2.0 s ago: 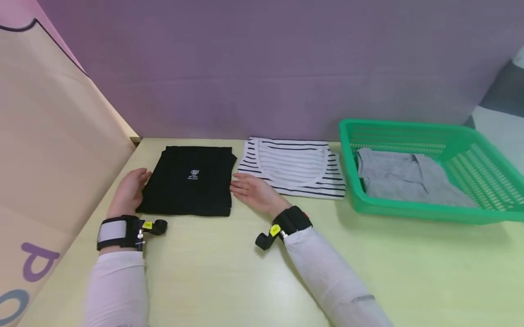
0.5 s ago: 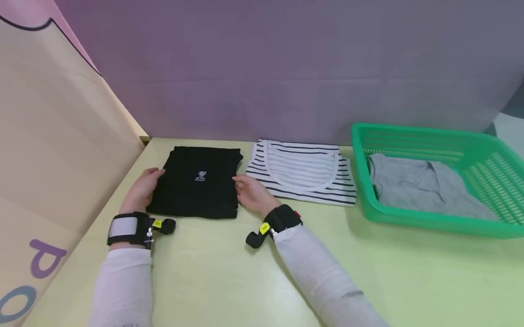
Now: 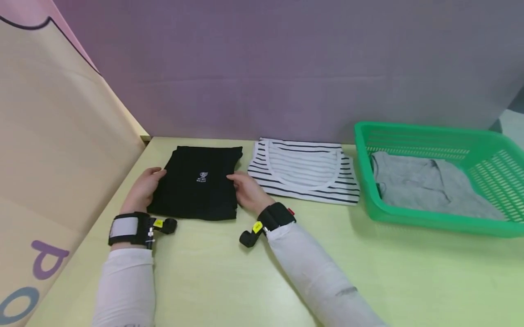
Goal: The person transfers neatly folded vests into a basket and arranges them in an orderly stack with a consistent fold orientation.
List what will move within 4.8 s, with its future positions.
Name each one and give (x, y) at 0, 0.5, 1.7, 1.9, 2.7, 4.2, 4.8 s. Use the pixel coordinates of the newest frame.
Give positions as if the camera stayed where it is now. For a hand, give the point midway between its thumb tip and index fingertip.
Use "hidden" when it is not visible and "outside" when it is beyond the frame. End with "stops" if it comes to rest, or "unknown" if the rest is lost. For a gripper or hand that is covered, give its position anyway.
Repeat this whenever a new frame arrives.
right hand: (230, 176) (223, 173) (218, 182) (221, 176) (221, 178) (227, 173) (231, 169)

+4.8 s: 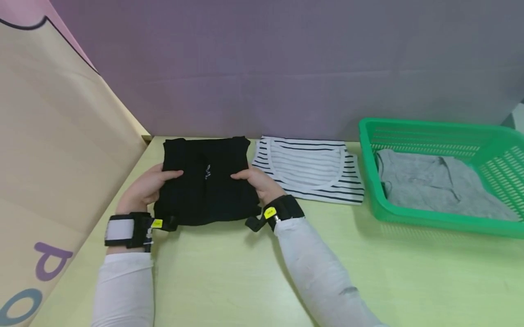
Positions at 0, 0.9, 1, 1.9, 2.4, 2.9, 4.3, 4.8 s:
folded black vest with white logo: (208, 180) (215, 176) (215, 174) (218, 171) (224, 171) (236, 174) (265, 183) (274, 192)
right hand: (231, 169) (242, 168) (242, 167) (249, 160) (258, 157) (269, 159) (302, 167) (317, 173)

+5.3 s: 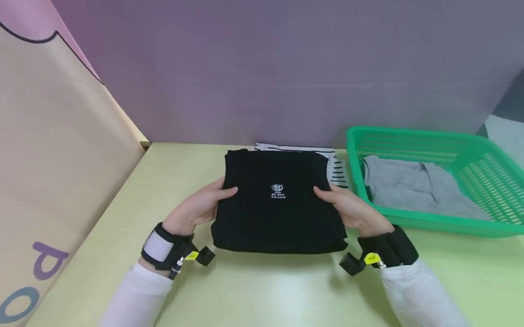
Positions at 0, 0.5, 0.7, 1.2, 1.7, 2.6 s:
folded black vest with white logo: (278, 199) (285, 203) (285, 202) (286, 206) (289, 205) (296, 201)
left hand: (243, 180) (247, 185) (247, 186) (247, 186) (251, 187) (258, 181)
right hand: (320, 183) (327, 185) (324, 185) (321, 189) (324, 188) (334, 184)

